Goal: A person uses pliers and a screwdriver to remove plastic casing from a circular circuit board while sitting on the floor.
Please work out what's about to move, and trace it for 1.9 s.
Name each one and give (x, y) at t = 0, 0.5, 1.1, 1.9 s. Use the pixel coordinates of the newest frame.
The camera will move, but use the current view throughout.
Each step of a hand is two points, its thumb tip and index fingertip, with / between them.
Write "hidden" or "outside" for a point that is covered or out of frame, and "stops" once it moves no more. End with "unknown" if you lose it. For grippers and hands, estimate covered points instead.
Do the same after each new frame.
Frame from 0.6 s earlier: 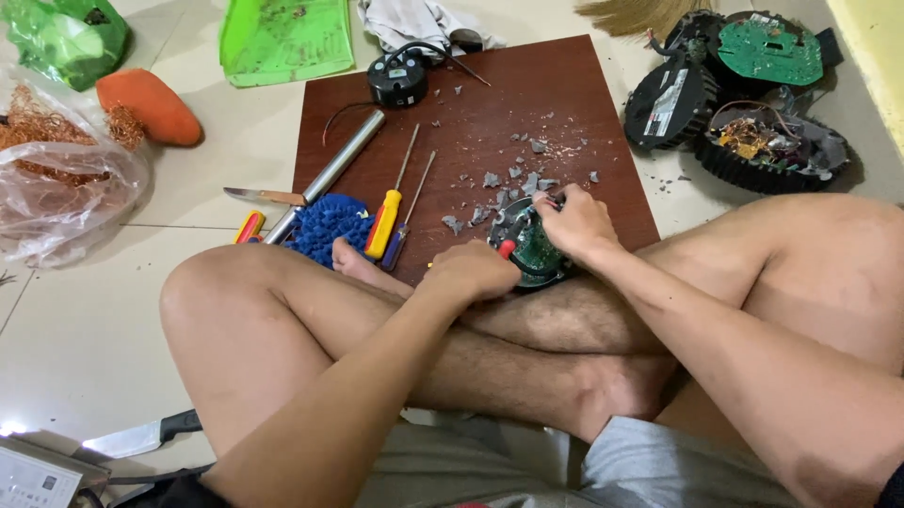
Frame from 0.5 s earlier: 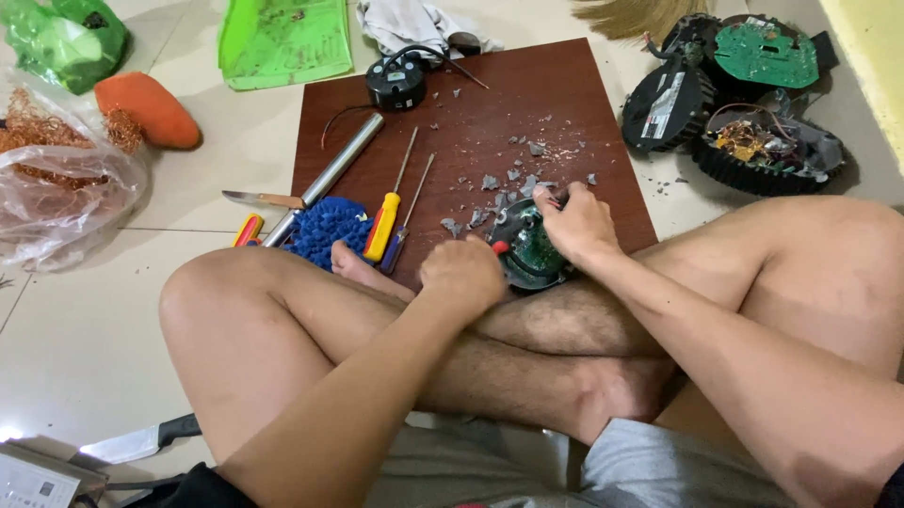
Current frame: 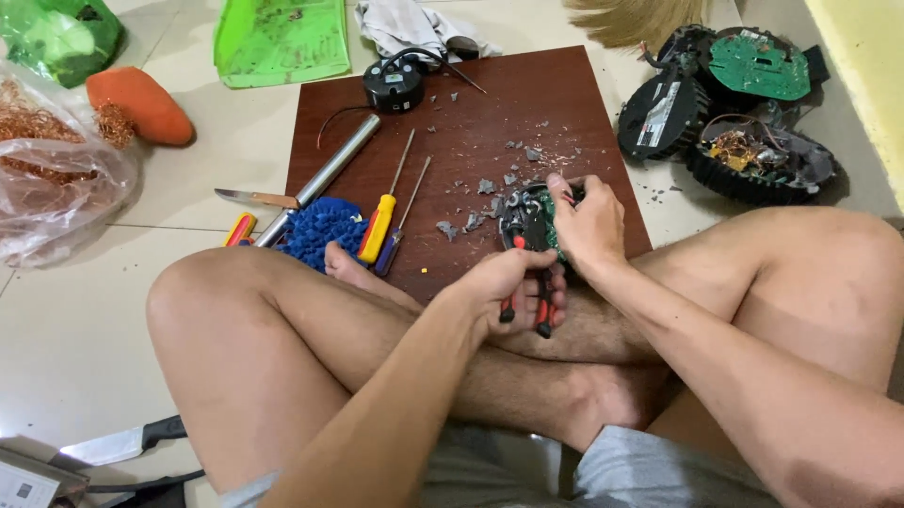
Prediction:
red and black pliers: (524, 268) (528, 279) (524, 287) (473, 250)
round green circuit board in casing: (544, 230) (532, 235) (527, 245) (527, 256)
left hand: (555, 254)/(561, 270) (545, 253)/(556, 263) (514, 255)/(525, 258) (447, 260)/(445, 239)
right hand: (553, 180)/(568, 196) (552, 186)/(560, 205) (523, 189)/(547, 223) (527, 208)/(538, 222)

